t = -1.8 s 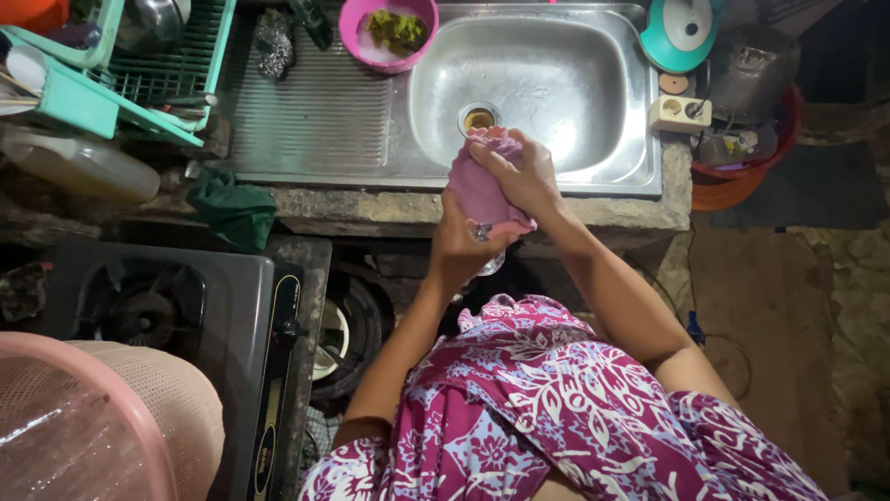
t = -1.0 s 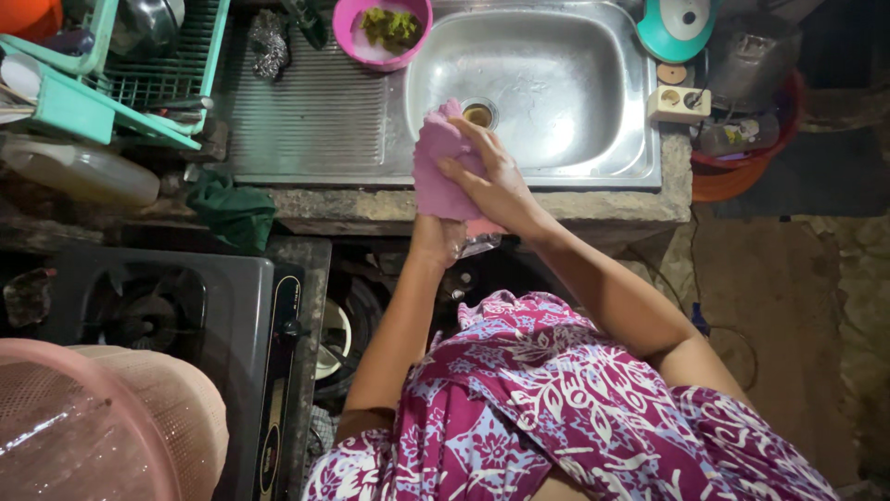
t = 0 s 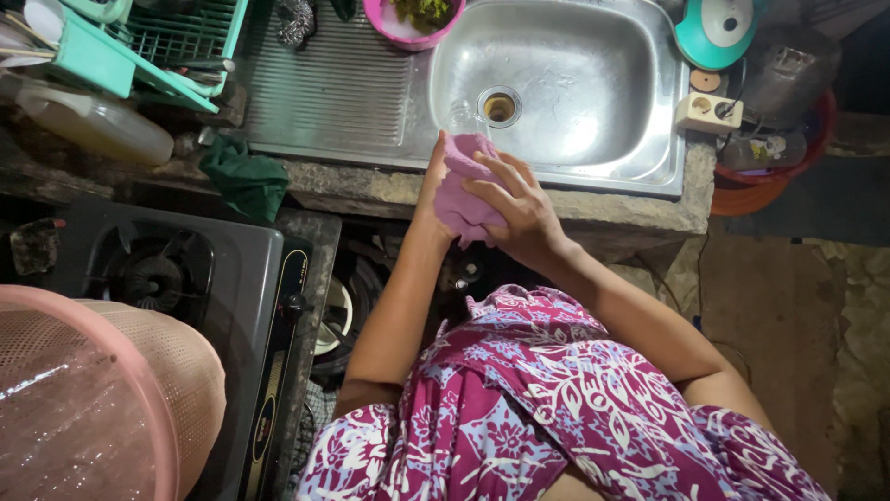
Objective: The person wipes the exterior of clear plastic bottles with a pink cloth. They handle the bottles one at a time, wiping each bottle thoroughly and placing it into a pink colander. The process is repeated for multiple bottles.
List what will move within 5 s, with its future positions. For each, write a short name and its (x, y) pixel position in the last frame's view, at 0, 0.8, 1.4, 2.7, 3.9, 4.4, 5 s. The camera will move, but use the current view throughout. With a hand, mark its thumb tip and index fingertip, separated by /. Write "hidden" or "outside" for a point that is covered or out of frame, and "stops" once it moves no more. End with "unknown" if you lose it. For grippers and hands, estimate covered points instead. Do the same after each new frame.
pink cloth: (466, 192) (469, 200) (461, 192) (491, 155) (466, 157) (465, 150) (452, 168)
clear plastic bottle: (463, 160) (465, 151) (453, 148) (487, 224) (454, 208) stops
left hand: (437, 133)/(484, 144) (438, 137)/(488, 158) (498, 194)/(493, 154) (460, 182)/(514, 196) (482, 223)/(430, 168) (458, 238)/(472, 174) (488, 222)/(428, 169)
right hand: (470, 218)/(465, 179) (479, 230)/(473, 187) (456, 228)/(472, 162) (489, 125)/(479, 124) (456, 126)/(465, 127) (463, 117)/(463, 120) (438, 136)/(454, 126)

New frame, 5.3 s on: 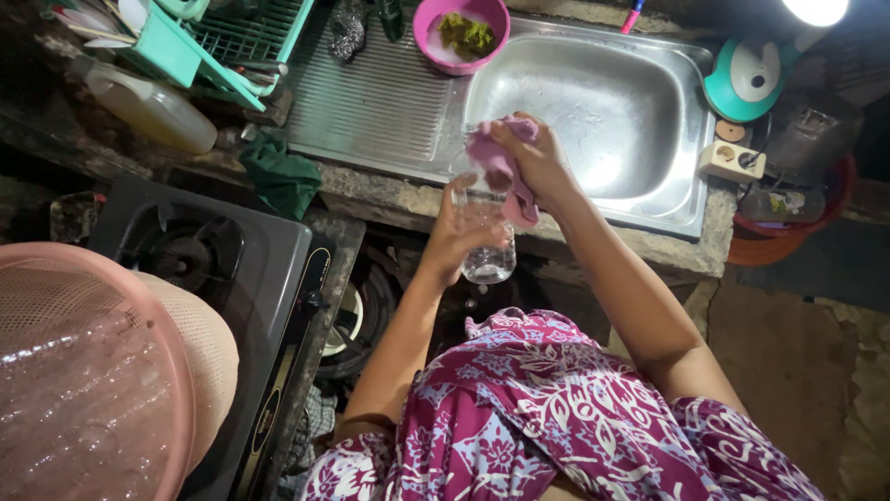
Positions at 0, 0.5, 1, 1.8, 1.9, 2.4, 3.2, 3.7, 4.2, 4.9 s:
pink cloth: (503, 164) (457, 193) (456, 204) (458, 198) (458, 196) (460, 161) (466, 144) (456, 179) (467, 147) (434, 191)
clear plastic bottle: (484, 216) (443, 167) (448, 162) (447, 159) (447, 153) (476, 221) (480, 215) (456, 193) (468, 208) (414, 162)
left hand: (498, 232)/(474, 178) (424, 167)/(460, 160) (421, 154)/(476, 167) (428, 162)/(477, 157) (433, 167)/(486, 159) (444, 194)/(460, 189) (482, 194)/(454, 161) (428, 177)/(451, 158) (436, 188)/(434, 168) (396, 176)/(408, 157)
right hand: (493, 123)/(491, 125) (450, 204)/(463, 147) (484, 236)/(449, 205) (454, 225)/(459, 175) (449, 222)/(464, 153) (444, 143)/(442, 130) (472, 108)/(466, 114) (437, 187)/(461, 118) (449, 122)/(447, 113) (423, 200)/(437, 139)

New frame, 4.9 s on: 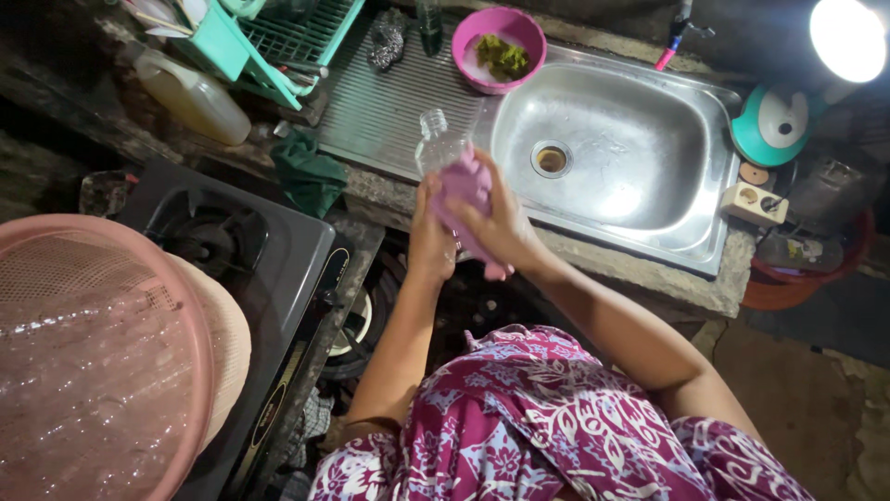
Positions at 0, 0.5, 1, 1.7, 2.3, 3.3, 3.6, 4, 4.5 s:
pink cloth: (464, 199) (470, 192) (471, 163) (462, 173) (456, 171) (429, 220) (440, 221) (446, 224) (468, 192)
clear plastic bottle: (446, 170) (464, 200) (467, 219) (461, 229) (456, 236) (420, 172) (422, 177) (432, 178) (443, 167)
left hand: (428, 180)/(439, 165) (436, 202)/(441, 178) (451, 204)/(440, 180) (463, 243)/(447, 187) (429, 242)/(479, 207) (404, 170)/(452, 164) (399, 164)/(461, 161) (407, 164)/(471, 163) (431, 173)/(410, 150)
right hand: (454, 206)/(472, 150) (444, 175)/(476, 129) (447, 129)/(458, 111) (442, 145)/(440, 134) (446, 143)/(436, 129) (423, 240)/(426, 185) (446, 237)/(425, 192) (445, 240)/(440, 193) (436, 192)/(464, 119)

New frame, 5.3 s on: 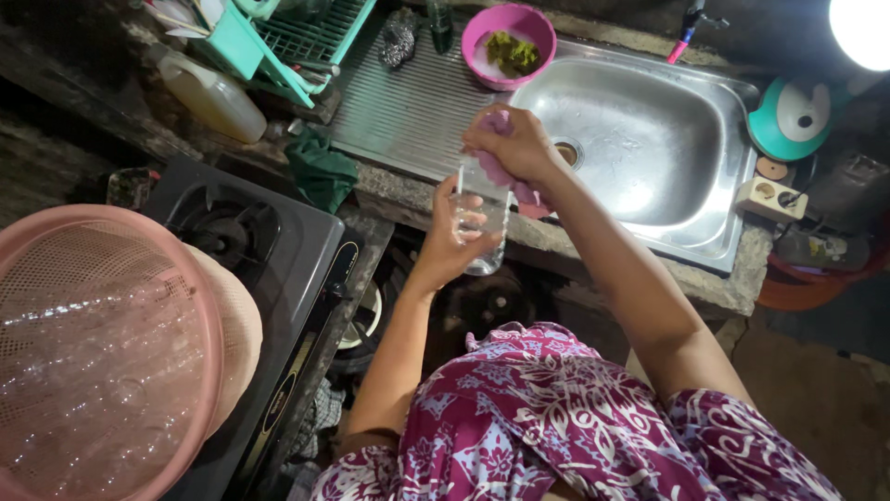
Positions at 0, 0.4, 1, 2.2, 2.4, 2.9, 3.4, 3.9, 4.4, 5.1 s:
pink cloth: (505, 160) (529, 145) (468, 178) (533, 155) (536, 168) (477, 200) (231, 298) (239, 252) (206, 289) (134, 370)
clear plastic bottle: (483, 202) (501, 199) (458, 155) (511, 186) (517, 189) (429, 211) (148, 331) (157, 284) (163, 283) hidden
left hand: (504, 235)/(456, 171) (508, 223)/(486, 167) (450, 153)/(487, 139) (484, 154)/(520, 164) (486, 177)/(518, 194) (413, 277)/(386, 265) (230, 405)/(166, 422) (205, 319)/(160, 317) (208, 302)/(176, 301) (74, 368)/(112, 315)
right hand: (463, 132)/(470, 130) (520, 78)/(503, 110) (455, 205)/(460, 165) (507, 234)/(501, 171) (510, 226)/(513, 167) (441, 220)/(433, 157) (175, 334)/(134, 270) (185, 287)/(135, 255) (228, 280)/(168, 260) (49, 406)/outside

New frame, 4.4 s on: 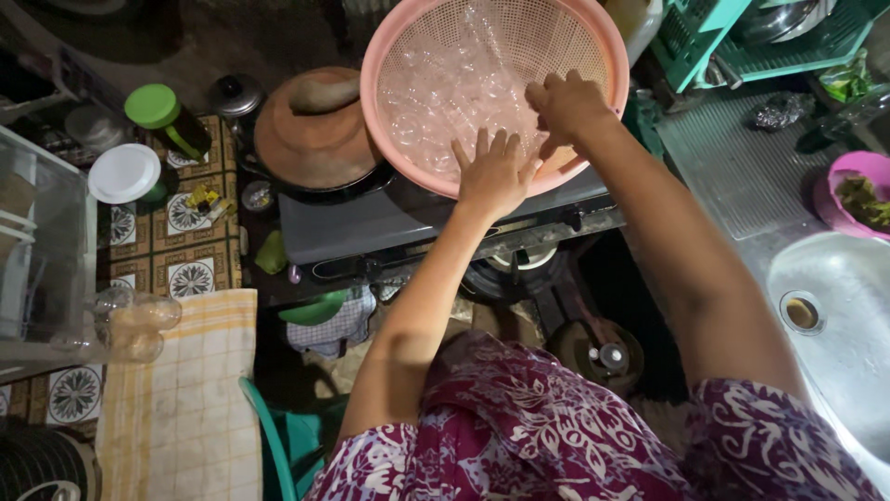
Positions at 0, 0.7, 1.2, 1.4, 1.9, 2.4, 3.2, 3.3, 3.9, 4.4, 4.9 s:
pink cloth: (572, 160) (532, 173) (522, 265) (457, 326) (420, 417) (312, 346) (130, 337) (109, 339) (107, 328) (85, 334) (471, 275)
clear plastic bottle: (114, 342) (114, 342) hidden hidden hidden hidden (28, 377) (16, 370) outside (135, 320) (480, 293)
left hand: (537, 161)/(513, 134) (493, 125)/(533, 116) (482, 227)/(504, 208) (398, 306)/(428, 269) (378, 378)/(392, 316) (256, 374)/(260, 346) (56, 365)/(3, 364) (47, 365)/outside outside (114, 277)/(91, 258) (427, 220)/(431, 213)
right hand: (547, 157)/(535, 101) (520, 150)/(513, 102) outside outside outside/(361, 497) (307, 337)/(283, 317) (115, 322)/(89, 319) (93, 324)/(63, 321) (80, 304)/(73, 295) (120, 356)/(77, 306) (450, 276)/(460, 219)

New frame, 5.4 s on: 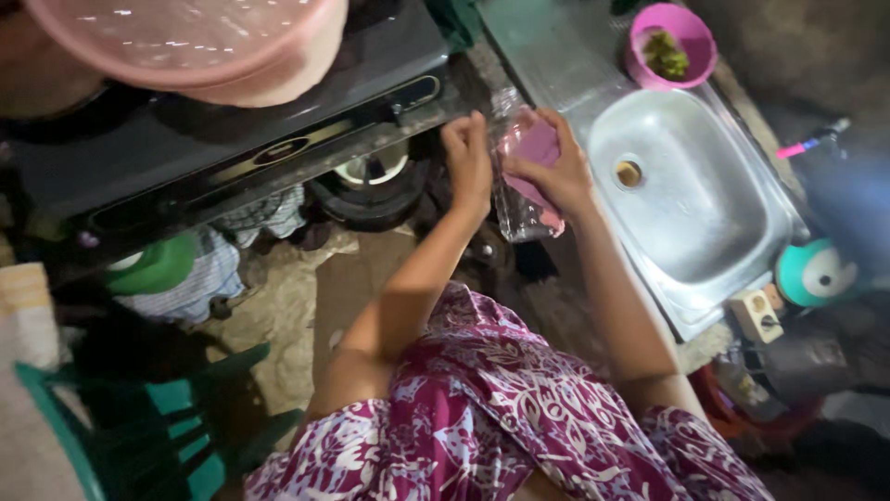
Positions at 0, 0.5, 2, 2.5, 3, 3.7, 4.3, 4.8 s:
pink cloth: (534, 160) (600, 165) (557, 145) (540, 146) (573, 123) (605, 113) (628, 117) (618, 117)
clear plastic bottle: (520, 174) (563, 175) (546, 152) (537, 141) (566, 157) (589, 152) (590, 155) (588, 163)
left hand: (480, 113)/(481, 114) (559, 147)/(558, 152) (549, 133)/(564, 118) (533, 109)/(560, 112) (544, 101)/(548, 104) (606, 186)/(571, 110) (593, 164)/(586, 120) (600, 179)/(581, 115)
right hand: (508, 166)/(539, 110) (595, 133)/(601, 126) (543, 148)/(558, 117) (539, 155)/(541, 119) (563, 81)/(565, 67) (598, 79)/(614, 68) (619, 76)/(626, 63) (640, 61)/(626, 74)

